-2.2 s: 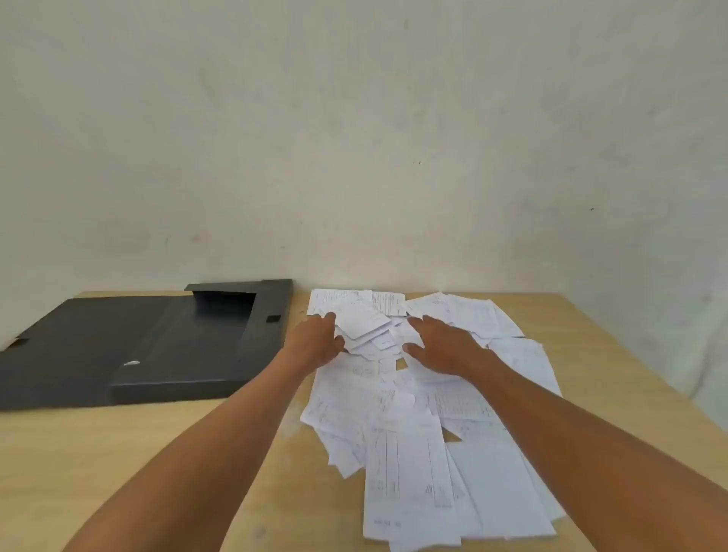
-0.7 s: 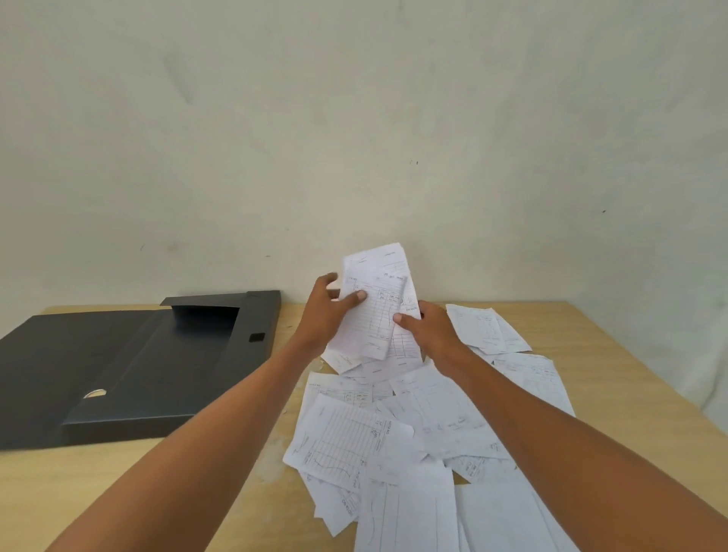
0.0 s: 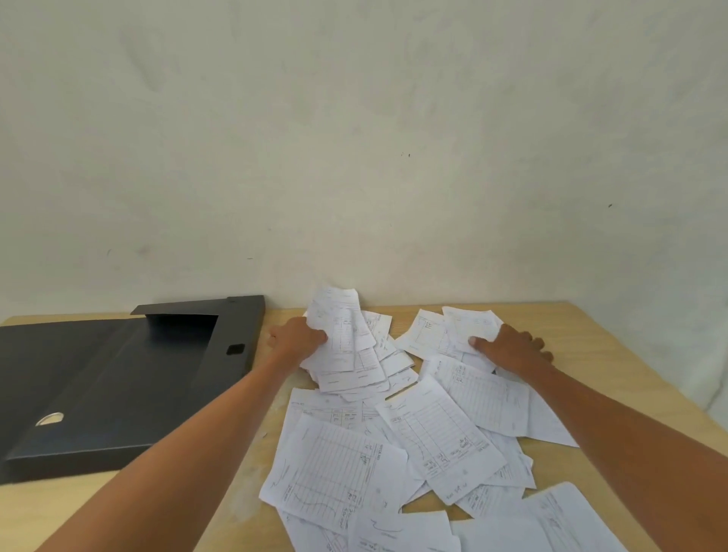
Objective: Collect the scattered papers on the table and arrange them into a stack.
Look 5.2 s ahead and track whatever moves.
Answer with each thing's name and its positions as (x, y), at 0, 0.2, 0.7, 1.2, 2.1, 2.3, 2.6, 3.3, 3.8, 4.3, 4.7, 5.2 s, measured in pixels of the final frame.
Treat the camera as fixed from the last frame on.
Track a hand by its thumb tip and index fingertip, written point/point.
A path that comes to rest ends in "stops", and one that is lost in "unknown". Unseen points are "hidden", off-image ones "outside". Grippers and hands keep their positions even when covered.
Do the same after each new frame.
bundle of white paper receipts: (341, 339) (360, 341) (347, 331) (359, 321) (363, 338) (361, 331) (343, 309) (388, 339) (400, 362) (445, 408) (464, 436) (467, 412)
white receipt with printed table: (404, 534) (404, 534) (404, 534) (404, 534) (404, 534) (404, 534) (404, 534) (404, 534) (404, 534) (404, 534) (391, 549) (358, 387)
left hand: (327, 332)/(316, 334) (348, 336)/(339, 330) (329, 321)/(322, 315) (338, 316)/(338, 305) (346, 327)/(342, 329) (342, 323)/(341, 320) (327, 298)/(311, 293) (359, 333)/(371, 316) (360, 341)/(368, 328) (388, 463)/(349, 463) outside/(394, 496) (356, 381)/(363, 362)
right hand: (470, 339)/(501, 337) (434, 345)/(460, 333) (436, 334)/(439, 330) (410, 313)/(409, 309) (403, 336)/(432, 326) (415, 328)/(422, 330) (451, 289)/(449, 287) (410, 326)/(416, 315) (413, 351)/(429, 338) (458, 394)/(459, 377) (474, 423)/(473, 404) (476, 395)/(468, 373)

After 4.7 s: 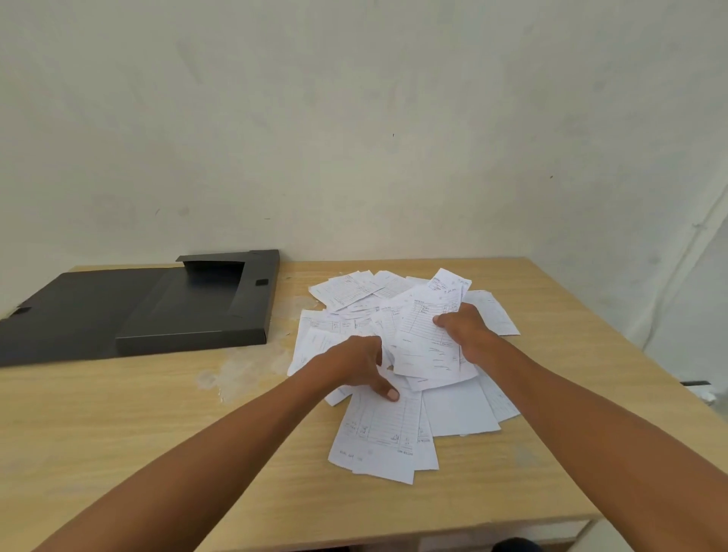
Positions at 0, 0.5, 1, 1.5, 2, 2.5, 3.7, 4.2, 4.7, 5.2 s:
bundle of white paper receipts: (430, 332) (431, 313) (406, 317) (423, 329) (427, 292) (384, 301) (332, 308) (347, 302) (347, 320) (357, 322)
white receipt with printed table: (380, 430) (355, 314) (399, 316) hidden hidden hidden hidden hidden hidden hidden
white receipt with printed table: (318, 347) (318, 347) (318, 347) (335, 354) (318, 280) (375, 296) (331, 303) (344, 291) (380, 262) (348, 307)
left hand: (398, 396)/(380, 363) (354, 280)/(358, 272) (379, 271)/(371, 261) (343, 341)/(310, 298) (325, 251)/(312, 238) (371, 278)/(361, 264) (317, 292)/(309, 287) (332, 298)/(331, 283) (326, 304)/(326, 295) (339, 302)/(342, 300)
right hand: (436, 321)/(438, 313) (436, 298)/(433, 288) (410, 302)/(409, 293) (432, 315)/(428, 304) (448, 280)/(447, 266) (413, 268)/(396, 271) (392, 321)/(427, 320) (377, 292)/(378, 294) (422, 245)/(417, 248) (362, 270)/(357, 271)

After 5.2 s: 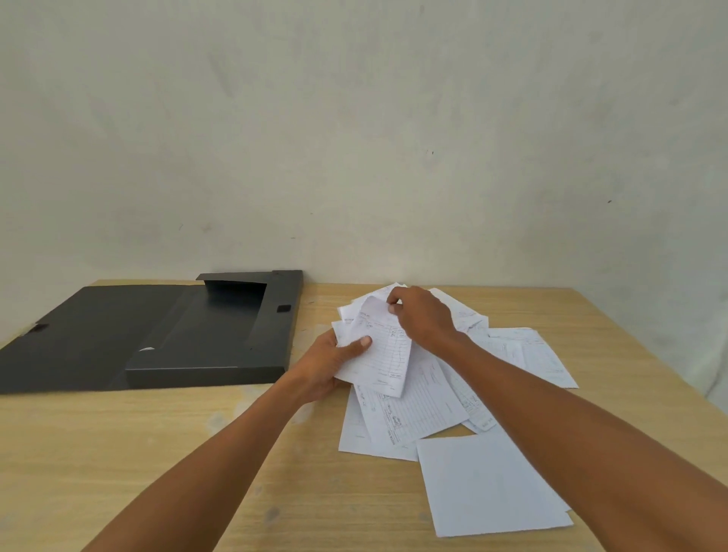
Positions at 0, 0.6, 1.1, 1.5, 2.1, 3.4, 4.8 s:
bundle of white paper receipts: (387, 362) (359, 334) (391, 351) (380, 334) (386, 316) (389, 323) (367, 337)
white receipt with printed table: (378, 347) (356, 334) hidden hidden hidden hidden hidden
left hand: (368, 340)/(371, 336) (343, 329)/(341, 317) (362, 325)/(371, 322) (362, 328)/(358, 310) (370, 301)/(348, 272) (391, 324)/(359, 297) (361, 330)/(352, 319)
right hand: (394, 303)/(388, 303) (439, 340)/(440, 335) (391, 310)/(387, 300) (399, 309)/(424, 310) (403, 302)/(404, 285) (392, 308)/(400, 295) (450, 388)/(476, 335)

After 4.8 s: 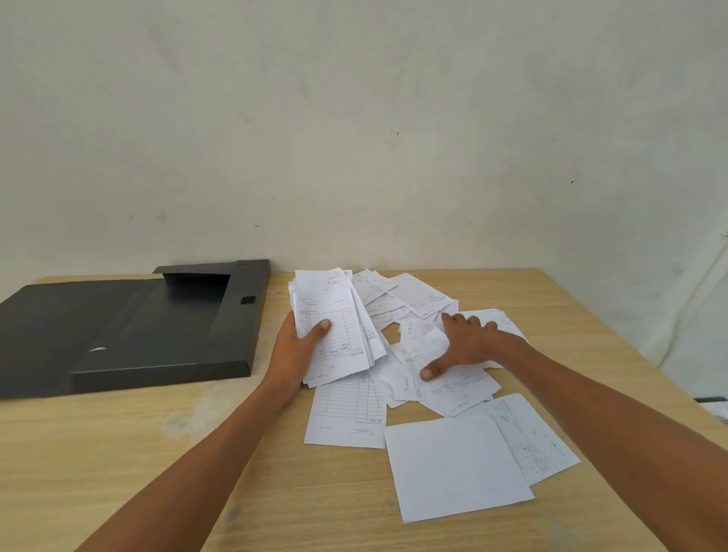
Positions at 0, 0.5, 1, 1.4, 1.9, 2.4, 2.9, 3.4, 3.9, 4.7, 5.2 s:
bundle of white paper receipts: (334, 326) (336, 326) (336, 326) (335, 323) (342, 316) (331, 326) (328, 325) (326, 322) (362, 331) (311, 320) (317, 320)
left hand: (328, 319)/(319, 307) (330, 320)/(321, 308) (330, 319)/(320, 307) (319, 323)/(322, 306) (315, 292)/(339, 295) (318, 327)/(308, 311) (311, 326)/(303, 310) (305, 318)/(301, 306) (337, 299)/(348, 305) (291, 312)/(292, 295) (297, 307)/(294, 296)
right hand: (419, 373)/(445, 318) (427, 353)/(439, 325) (419, 385)/(434, 359) (439, 275)/(441, 265) (358, 302)/(375, 295) (406, 382)/(444, 327) (410, 370)/(423, 325) (434, 299)/(433, 293) (375, 298)/(373, 293) (397, 290)/(406, 285) (388, 277)/(419, 289)

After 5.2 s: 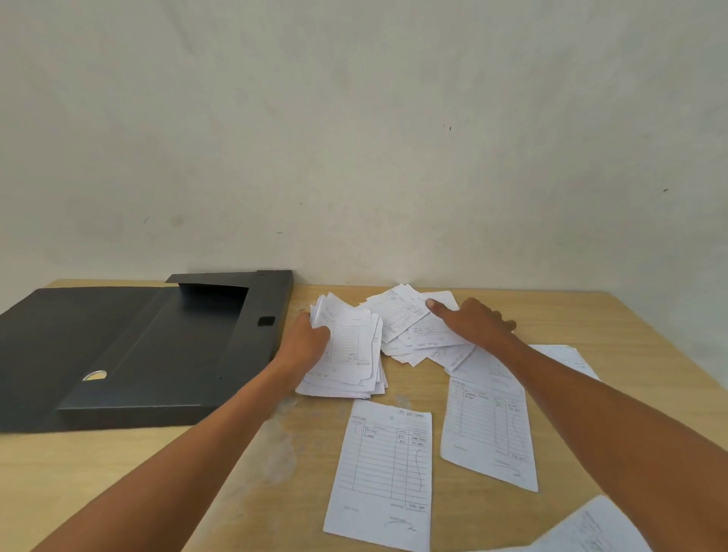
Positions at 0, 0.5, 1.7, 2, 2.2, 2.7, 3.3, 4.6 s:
bundle of white paper receipts: (344, 347) (342, 346) (406, 325) (395, 337) (398, 341) (402, 330) (354, 324) (354, 358)
white receipt with printed table: (489, 430) (489, 430) (489, 430) (489, 430) (489, 430) (489, 430) (489, 430) (482, 408)
left hand: (321, 331)/(319, 316) (319, 330)/(316, 314) (375, 313)/(375, 292) (370, 328)/(356, 298) (382, 337)/(362, 308) (376, 331)/(364, 299) (338, 321)/(330, 298) (339, 355)/(330, 340)
right hand: (430, 300)/(464, 314) (421, 317)/(423, 303) (445, 315)/(438, 289) (424, 332)/(419, 305) (418, 338)/(420, 316) (420, 328)/(424, 308) (464, 340)/(475, 328) (489, 396)/(520, 382)

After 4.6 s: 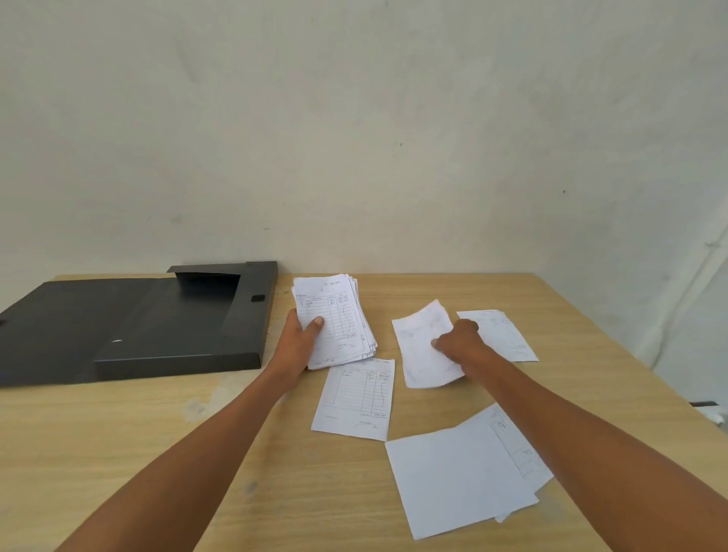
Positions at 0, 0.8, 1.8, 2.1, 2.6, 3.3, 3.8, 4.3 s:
bundle of white paper receipts: (332, 320) (318, 320) (362, 334) (363, 334) (376, 327) (381, 351) (350, 334) (368, 322)
blank white sheet: (457, 479) (457, 479) (457, 479) (457, 479) (457, 479) (457, 479) (420, 407) (380, 328)
white receipt with printed table: (356, 398) (356, 398) (482, 356) (485, 360) (449, 312) (385, 357) hidden hidden
white handwritten receipt: (502, 335) (502, 335) (491, 324) (493, 326) (437, 273) hidden hidden hidden
white receipt with printed table: (428, 346) (315, 316) hidden hidden hidden hidden hidden hidden
left hand: (320, 316)/(313, 308) (309, 325)/(300, 307) (354, 331)/(338, 317) (354, 333)/(339, 319) (365, 326)/(354, 315) (376, 346)/(359, 334) (341, 330)/(325, 320) (353, 313)/(354, 314)
right hand: (435, 341)/(459, 333) (362, 350)/(397, 348) (486, 338)/(513, 330) (498, 342)/(530, 326) (461, 286)/(458, 284) (463, 440)/(468, 398) (450, 393)/(460, 384) (368, 336)/(363, 335)

